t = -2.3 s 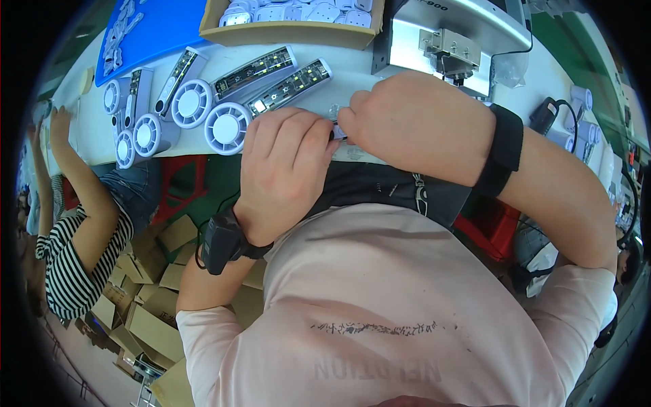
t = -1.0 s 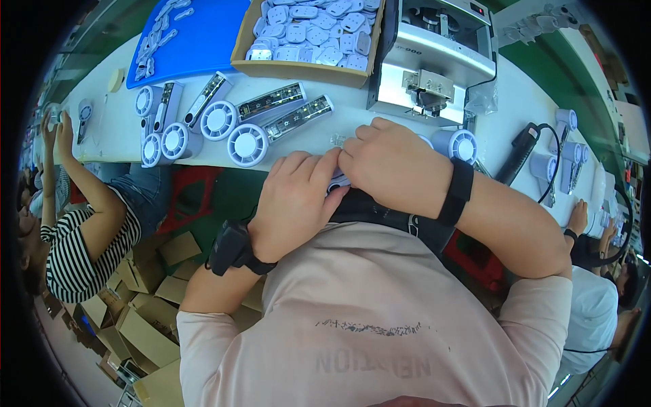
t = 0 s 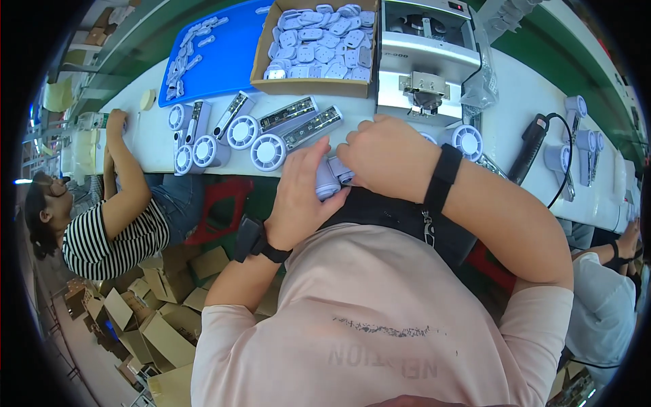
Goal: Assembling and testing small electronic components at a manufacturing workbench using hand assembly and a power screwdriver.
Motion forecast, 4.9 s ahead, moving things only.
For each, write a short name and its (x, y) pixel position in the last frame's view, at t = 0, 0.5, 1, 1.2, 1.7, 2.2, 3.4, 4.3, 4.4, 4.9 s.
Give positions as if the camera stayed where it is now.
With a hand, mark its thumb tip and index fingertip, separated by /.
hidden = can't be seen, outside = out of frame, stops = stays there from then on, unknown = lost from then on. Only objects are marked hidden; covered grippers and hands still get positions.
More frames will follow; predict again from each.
lavender handheld fan: (336, 175) (340, 166) (140, 155) (159, 143) stops
lavender handheld fan: (291, 139) (291, 139) (291, 139) (291, 139) (291, 139) (296, 139) (327, 172) (322, 164) (323, 165) (329, 175)
narrow lavender handle cover with black spot: hidden hidden hidden hidden hidden hidden (337, 156) (340, 164) (340, 167) (341, 177)
left hand: (342, 191)/(331, 140) (341, 187)/(338, 144) (150, 162)/(143, 164) (153, 147)/(152, 149) (279, 123)/(272, 98) (285, 162)/(268, 139) (320, 182)/(308, 163) (316, 172)/(313, 157) (316, 174)/(314, 157) (317, 179)/(315, 160)
right hand: (362, 182)/(364, 161) (377, 178)/(364, 150) (479, 196)/(494, 157) (474, 190)/(486, 153) (413, 183)/(414, 150) (272, 74)/(275, 57) (325, 157)/(309, 141) (347, 164)/(347, 157) (353, 163)/(357, 157) (355, 173)/(360, 167)

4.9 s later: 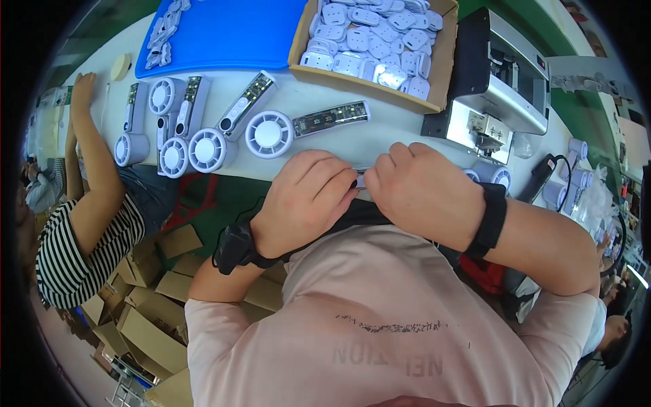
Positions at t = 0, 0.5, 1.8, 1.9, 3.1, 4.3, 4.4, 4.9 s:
lavender handheld fan: (354, 183) (354, 177) (363, 175) (361, 172) (131, 128) stops
lavender handheld fan: (300, 126) (300, 126) (300, 126) (300, 126) (300, 126) (326, 164) (343, 174) (326, 167)
narrow lavender handle cover with black spot: (360, 181) (363, 174) (370, 180) (369, 177) (128, 115) stops
narrow lavender handle cover with black spot: hidden hidden hidden hidden hidden (374, 165) (369, 165) (347, 167)
left hand: (348, 191)/(355, 174) (349, 185)/(355, 169) (358, 193)/(361, 172) (358, 191)/(361, 171) (118, 114)/(113, 114) (334, 181)/(334, 147) (346, 195)/(348, 173) (324, 180)/(318, 160)
right hand: (392, 191)/(400, 187) (392, 182)/(398, 176) (379, 193)/(381, 177) (379, 189)/(381, 172) (346, 7)/outside (353, 180)/(348, 142) (352, 196)/(348, 157) (364, 184)/(360, 171)

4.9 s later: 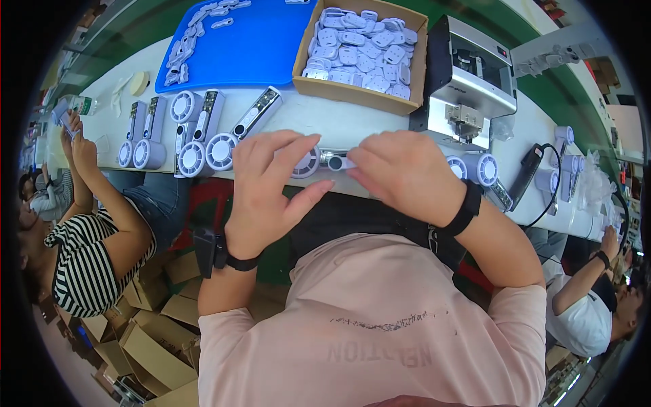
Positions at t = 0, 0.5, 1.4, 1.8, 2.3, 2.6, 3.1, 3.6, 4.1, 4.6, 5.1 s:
lavender handheld fan: (325, 161) (332, 161) (337, 164) (340, 182) (338, 182) (336, 184) (344, 181) (115, 124) (136, 132) stops
lavender handheld fan: (458, 171) (458, 171) (458, 171) (458, 171) (458, 171) (458, 171) (458, 171) (458, 171) (460, 189) (361, 171) (370, 173)
narrow lavender handle cover with black spot: (344, 163) (340, 161) (349, 165) (346, 184) (342, 184) (340, 186) (360, 180) (115, 117) (122, 120) (133, 124) (133, 124)
left hand: (325, 174)/(319, 154) (328, 172)/(335, 153) (326, 177)/(334, 163) (331, 191)/(337, 164) (334, 193)/(339, 170) (334, 195)/(339, 169) (319, 189)/(325, 167) (113, 129)/(106, 127) (225, 81)/(220, 59) (317, 49)/(326, 38) (224, 29)/(224, 22)
right hand: (360, 178)/(355, 164) (354, 171)/(359, 164) (355, 169)/(364, 152) (361, 190)/(356, 169) (356, 192)/(353, 171) (357, 194)/(352, 171) (370, 189)/(357, 162) (494, 181)/(504, 145) (467, 207)/(476, 194) (390, 190)/(392, 170) (396, 191)/(400, 170)

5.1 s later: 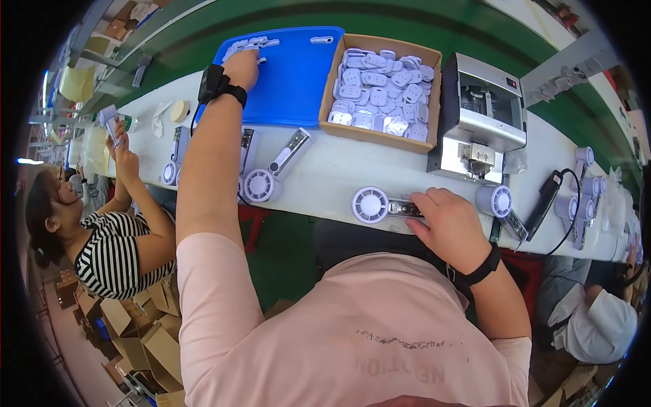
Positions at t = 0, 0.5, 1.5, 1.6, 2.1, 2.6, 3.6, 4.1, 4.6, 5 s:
lavender handheld fan: (391, 207) (391, 218) (395, 210) (396, 210) (396, 213) (396, 225) (208, 116) (160, 140) (169, 141) (169, 141)
lavender handheld fan: (501, 210) (501, 210) (501, 210) (501, 210) (501, 210) (501, 210) (501, 210) (504, 208) (423, 206) (427, 202)
narrow lavender handle cover with black spot: (258, 61) (388, 200) (403, 209) (403, 209) (407, 215) (398, 231) (194, 149) (157, 135) (166, 134) (166, 134)
left hand: (257, 63)/(256, 56) (393, 208)/(381, 178) (387, 217)/(397, 203) (388, 217)/(398, 204) (388, 222)/(398, 210) (392, 236)/(398, 214) (209, 141)/(196, 131) (161, 142)/(155, 134) (381, 103)/(373, 87) (371, 90)/(368, 79)
right hand: (415, 222)/(418, 204) (406, 222)/(412, 197) (413, 220)/(422, 213) (421, 219)/(431, 214) (413, 222)/(421, 209) (412, 235)/(408, 211) (495, 241)/(501, 211) (518, 236)/(527, 214) (449, 226)/(452, 204) (473, 218)/(481, 196)

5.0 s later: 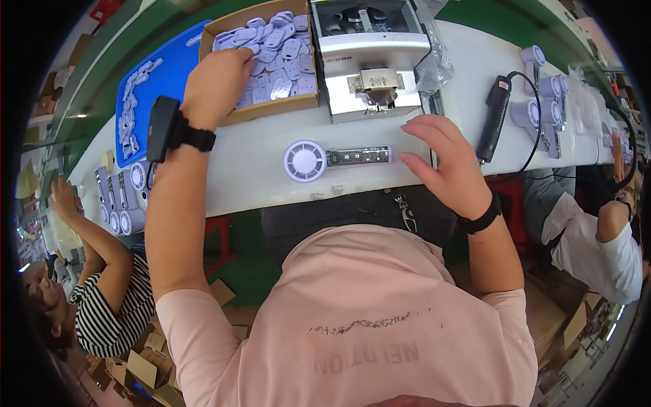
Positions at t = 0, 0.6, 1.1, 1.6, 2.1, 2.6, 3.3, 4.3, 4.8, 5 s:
lavender handheld fan: (332, 159) (332, 159) (332, 159) (332, 159) (328, 162) (333, 163) (341, 164) (342, 184) (346, 174) (359, 179)
narrow lavender handle cover with black spot: hidden hidden (147, 75) (343, 183) (341, 159) (346, 161) (348, 166) (342, 192) (351, 180) (361, 178)
left hand: (254, 68)/(251, 58) (174, 75)/(169, 65) (150, 87)/(151, 75) (316, 189)/(317, 165) (326, 169)/(327, 141) (336, 175)/(338, 156) (336, 180)/(342, 162) (340, 200)/(342, 167) (340, 193)/(342, 155) (329, 201)/(336, 166)
right hand: (407, 159)/(406, 131) (415, 162)/(414, 139) (425, 168)/(425, 145) (358, 198)/(348, 167) (361, 168)/(351, 153) (364, 170)/(363, 157) (373, 178)/(380, 165) (365, 195)/(355, 168) (368, 186)/(358, 156) (376, 184)/(365, 151)

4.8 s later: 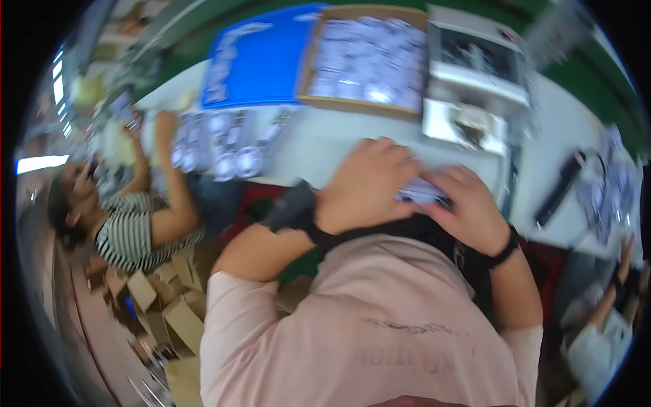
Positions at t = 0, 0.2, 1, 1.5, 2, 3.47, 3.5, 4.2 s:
lavender handheld fan: (415, 191) (426, 199) (164, 133) hidden hidden hidden hidden hidden
lavender handheld fan: (590, 201) (590, 201) (590, 201) (590, 201) (585, 193) (478, 179) (477, 178) (472, 183)
black electric screwdriver: (560, 188) (560, 188) (560, 188) (555, 177) (605, 239) (518, 169) (519, 169) (523, 173)
rounded square lavender end cap: hidden hidden hidden hidden hidden (478, 180) (476, 183) (468, 164)
left hand: (403, 206)/(418, 173) (391, 209)/(409, 181) (168, 140)/(166, 144) (177, 118)/(167, 114) (390, 190)/(404, 170) (453, 196)/(482, 189) (456, 197)/(484, 189) (462, 181)/(470, 162)
right hand: (430, 209)/(431, 179) (438, 210)/(439, 175) (425, 206)/(433, 177) (545, 183)/(563, 184) (589, 229)/(598, 228) (473, 201)/(501, 152) (474, 201)/(503, 153) (476, 214)/(499, 162)

